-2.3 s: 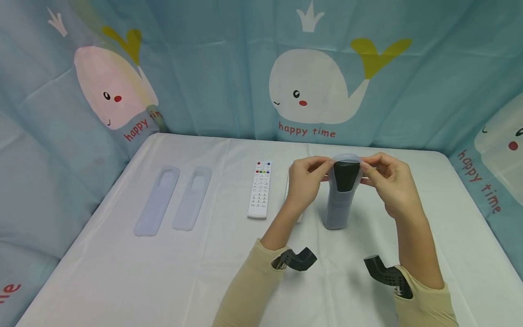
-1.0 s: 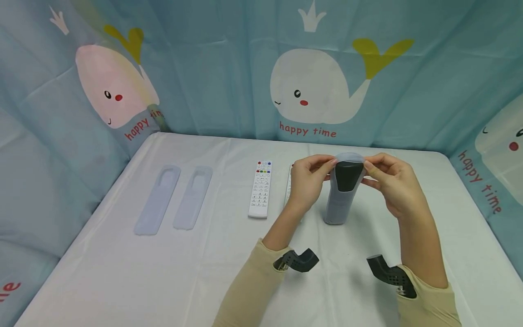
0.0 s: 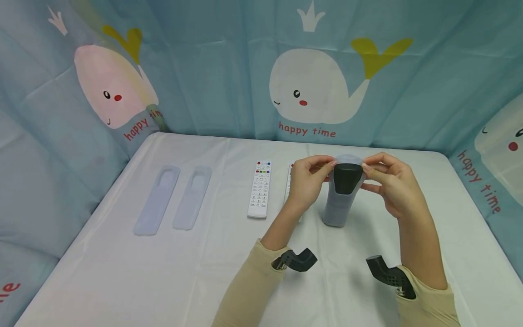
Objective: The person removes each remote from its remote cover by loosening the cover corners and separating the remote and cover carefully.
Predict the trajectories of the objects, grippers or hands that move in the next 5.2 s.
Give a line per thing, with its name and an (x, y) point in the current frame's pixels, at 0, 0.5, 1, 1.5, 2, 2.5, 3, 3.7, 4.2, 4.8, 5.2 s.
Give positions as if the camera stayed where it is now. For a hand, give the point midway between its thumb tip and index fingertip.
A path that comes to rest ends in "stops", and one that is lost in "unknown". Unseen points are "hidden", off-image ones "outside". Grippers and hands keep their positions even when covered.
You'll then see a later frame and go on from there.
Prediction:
left hand: (332, 162) (331, 160) (330, 160) (331, 163) (331, 167) (331, 167) (332, 168) (338, 171) (341, 176) (345, 181) (344, 184)
right hand: (358, 165) (358, 160) (358, 158) (357, 158) (357, 162) (357, 163) (359, 163) (369, 155) (370, 155) (380, 150) (373, 153)

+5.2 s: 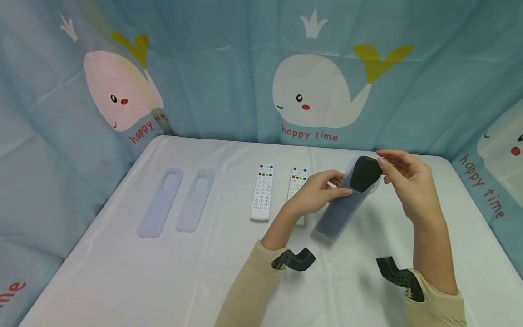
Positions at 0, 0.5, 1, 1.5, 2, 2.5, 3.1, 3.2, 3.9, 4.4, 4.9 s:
black remote control: (348, 196) (343, 200) (337, 201) (341, 192) (352, 183) (354, 184) (350, 192) stops
translucent silicone remote cover: (346, 199) (340, 202) (333, 202) (336, 195) (344, 185) (345, 187) (342, 196) stops
left hand: (346, 187) (343, 188) (338, 190) (334, 188) (338, 190) (341, 193) (330, 190) stops
right hand: (375, 156) (362, 165) (357, 171) (364, 167) (370, 165) (373, 160) (372, 161) (372, 160) (373, 159) (376, 158) (379, 157)

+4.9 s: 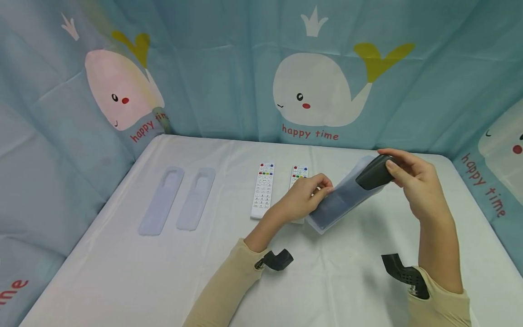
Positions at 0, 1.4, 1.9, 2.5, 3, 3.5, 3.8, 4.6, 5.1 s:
black remote control: (354, 190) (364, 187) (366, 186) (368, 185) (367, 183) (367, 184) (366, 183) (369, 181) (373, 181)
left hand: (328, 191) (329, 193) (330, 194) (330, 194) (336, 202) (332, 204) (329, 203) (324, 202) (323, 203)
right hand: (379, 156) (395, 153) (399, 153) (402, 151) (398, 149) (398, 149) (398, 148) (406, 148) (411, 148)

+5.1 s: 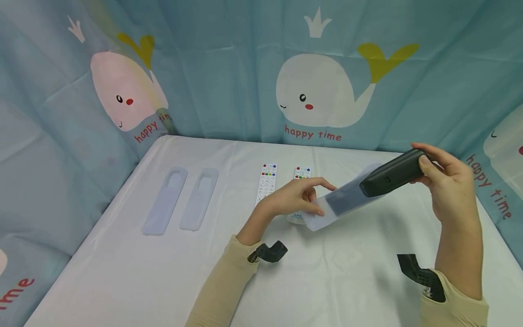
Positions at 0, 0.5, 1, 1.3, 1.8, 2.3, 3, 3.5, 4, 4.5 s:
black remote control: (377, 182) (382, 180) (386, 179) (386, 179) (375, 182) (381, 180) (385, 176) (372, 176) (368, 173) (364, 180)
translucent silicone remote cover: (345, 198) (344, 199) (342, 200) (342, 201) (332, 207) (331, 206) (330, 205) (322, 199) (320, 178) (322, 170)
left hand: (325, 204) (325, 205) (322, 205) (322, 209) (326, 210) (321, 211) (326, 205) (324, 194) (317, 179) (311, 172)
right hand: (415, 149) (423, 147) (427, 147) (425, 147) (412, 148) (420, 147) (422, 146) (413, 148) (409, 154) (390, 173)

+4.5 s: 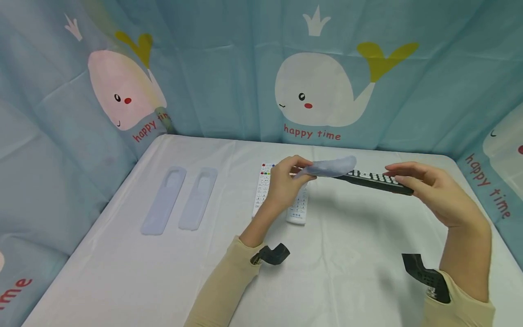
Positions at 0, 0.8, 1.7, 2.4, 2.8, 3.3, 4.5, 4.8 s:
black remote control: (364, 179) (352, 182) (353, 184) (352, 182) (352, 179) (347, 178) (345, 186) (346, 188)
translucent silicone remote cover: (321, 169) (316, 165) (310, 163) (293, 158) (291, 162) (279, 170) (245, 184) (239, 188)
left hand: (310, 171) (300, 163) (289, 158) (287, 154) (285, 156) (273, 165) (238, 174) (230, 176)
right hand: (390, 172) (367, 185) (370, 189) (368, 184) (367, 181) (363, 182) (359, 191) (359, 194)

